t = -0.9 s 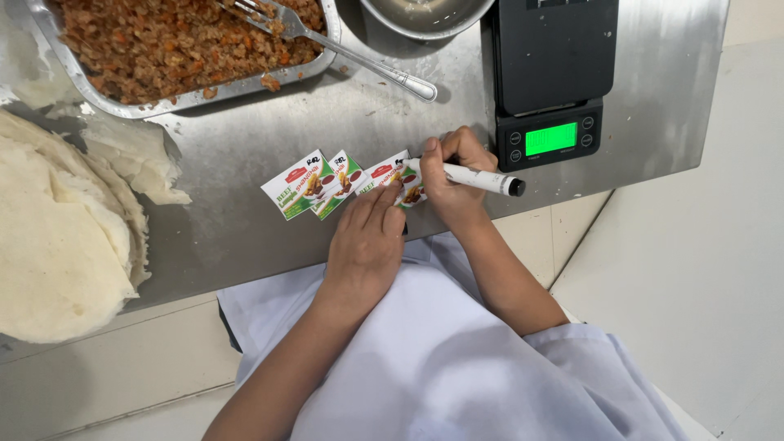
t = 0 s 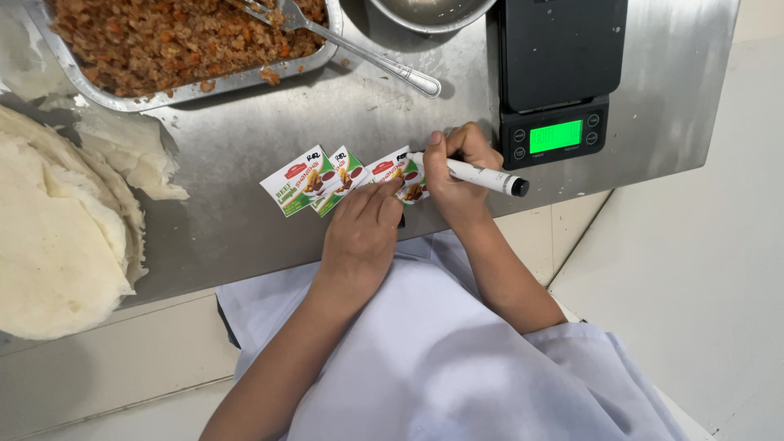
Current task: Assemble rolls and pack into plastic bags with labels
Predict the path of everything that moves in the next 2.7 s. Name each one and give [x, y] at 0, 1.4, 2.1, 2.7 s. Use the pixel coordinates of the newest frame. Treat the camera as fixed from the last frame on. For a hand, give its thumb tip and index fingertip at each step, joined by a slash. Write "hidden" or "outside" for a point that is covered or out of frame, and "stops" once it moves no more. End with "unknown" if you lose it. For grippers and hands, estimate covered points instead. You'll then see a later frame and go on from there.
white marker with black end: [472, 174] [484, 190] stops
green and white product label: [383, 172] [296, 178] stops
left hand: [392, 204]/[394, 205] [408, 231]/[402, 230] [405, 223]/[404, 225] [403, 221]/[405, 223]
right hand: [442, 129]/[446, 163] [451, 149]/[460, 178] stops

